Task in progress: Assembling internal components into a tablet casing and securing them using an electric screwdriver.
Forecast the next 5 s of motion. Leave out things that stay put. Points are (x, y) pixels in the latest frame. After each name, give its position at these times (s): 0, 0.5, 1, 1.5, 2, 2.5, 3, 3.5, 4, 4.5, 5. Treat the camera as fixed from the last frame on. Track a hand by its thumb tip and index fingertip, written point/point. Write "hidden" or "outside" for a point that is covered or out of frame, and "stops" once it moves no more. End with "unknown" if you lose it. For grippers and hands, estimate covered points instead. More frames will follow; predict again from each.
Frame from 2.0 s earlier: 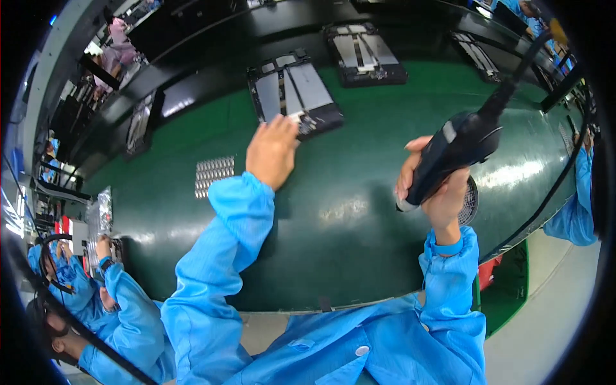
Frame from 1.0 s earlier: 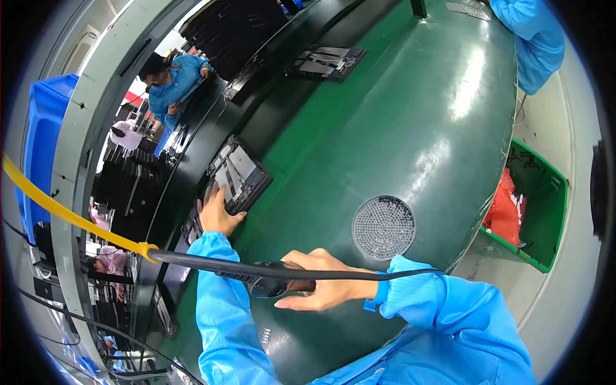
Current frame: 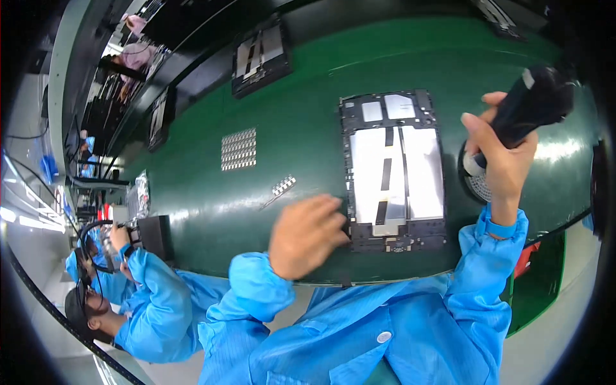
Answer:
black electric screwdriver: (520, 114) (518, 115) (528, 123) (552, 121) (540, 108) (531, 103) (541, 114) (480, 110) (434, 84) (442, 107) (430, 91)
strip of small circuit boards: (282, 188) (291, 188) (313, 192) (305, 191) stops
left hand: (335, 240)/(339, 218) (283, 200)/(276, 192) (299, 202)/(293, 199) (387, 177)/(378, 177) (404, 196)/(400, 195) (372, 177)/(367, 172) (360, 167)/(359, 163) (367, 157)/(363, 153) (367, 158)/(363, 159) (371, 160)/(367, 158) (369, 168)/(365, 161)
right hand: (467, 117)/(483, 97) (465, 119)/(480, 100) (471, 127)/(487, 104) (507, 107)/(519, 102) (488, 103)/(500, 96) (476, 105)/(491, 96) (493, 104)/(508, 90) (398, 123)/(420, 83) (360, 120)/(373, 94) (364, 127)/(379, 86) (360, 123)/(371, 93)

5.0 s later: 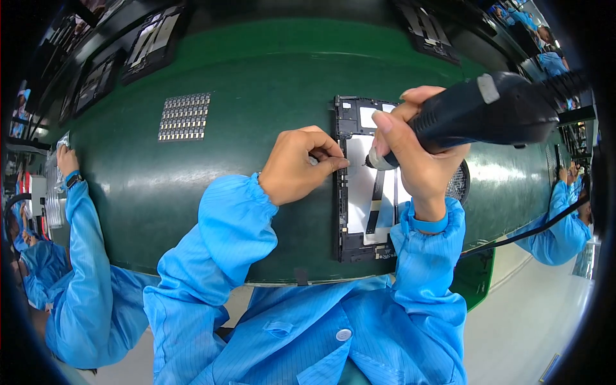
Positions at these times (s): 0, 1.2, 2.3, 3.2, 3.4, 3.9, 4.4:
black electric screwdriver: (462, 116) (453, 101) (433, 93) (470, 113) (513, 132) (520, 146) (511, 139)
left hand: (341, 163)/(338, 155) (338, 154)/(335, 149) (338, 153)/(331, 153) (237, 172)/(236, 156) (263, 187)/(258, 166) (258, 187)/(257, 180) (253, 181)/(248, 176)
right hand: (378, 118)/(400, 93) (370, 110)/(386, 95) (339, 113)/(359, 83) (387, 111)/(417, 65) (464, 114)/(491, 63) (481, 128)/(491, 125) (470, 123)/(482, 120)

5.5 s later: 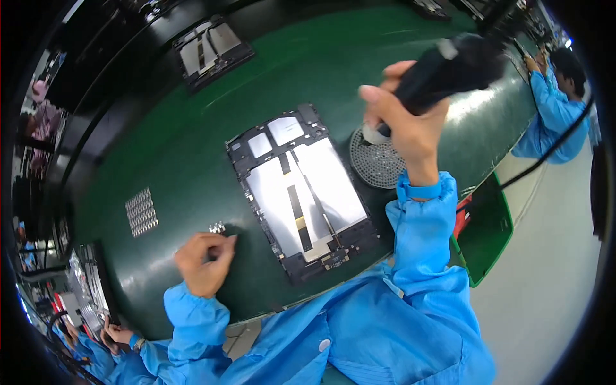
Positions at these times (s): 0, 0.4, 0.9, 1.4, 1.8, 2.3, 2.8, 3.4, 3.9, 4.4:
black electric screwdriver: (438, 79) (330, 101) (272, 99) (252, 104) (239, 107) (240, 110) (239, 105) (404, 105) (331, 129) (305, 133)
open tablet casing: (302, 193) (302, 193) (302, 193) (302, 193) (302, 193) (302, 193) (302, 193) (284, 164) (233, 28) (262, 16)
open tablet casing: (213, 51) (213, 51) (213, 51) (213, 51) (213, 51) (213, 51) (213, 51) (213, 51) (213, 51) (149, 93)
left hand: (232, 240)/(224, 243) (277, 233)/(270, 232) (277, 233)/(270, 227) (278, 234)/(272, 229) (276, 234)/(272, 230) (260, 232)/(268, 224) (262, 232)/(269, 220) (316, 237)/(310, 217) (240, 77)/(230, 76) (138, 147)/(137, 122)
right hand: (364, 91)/(383, 73) (260, 137)/(277, 98) (223, 141)/(233, 102) unknown

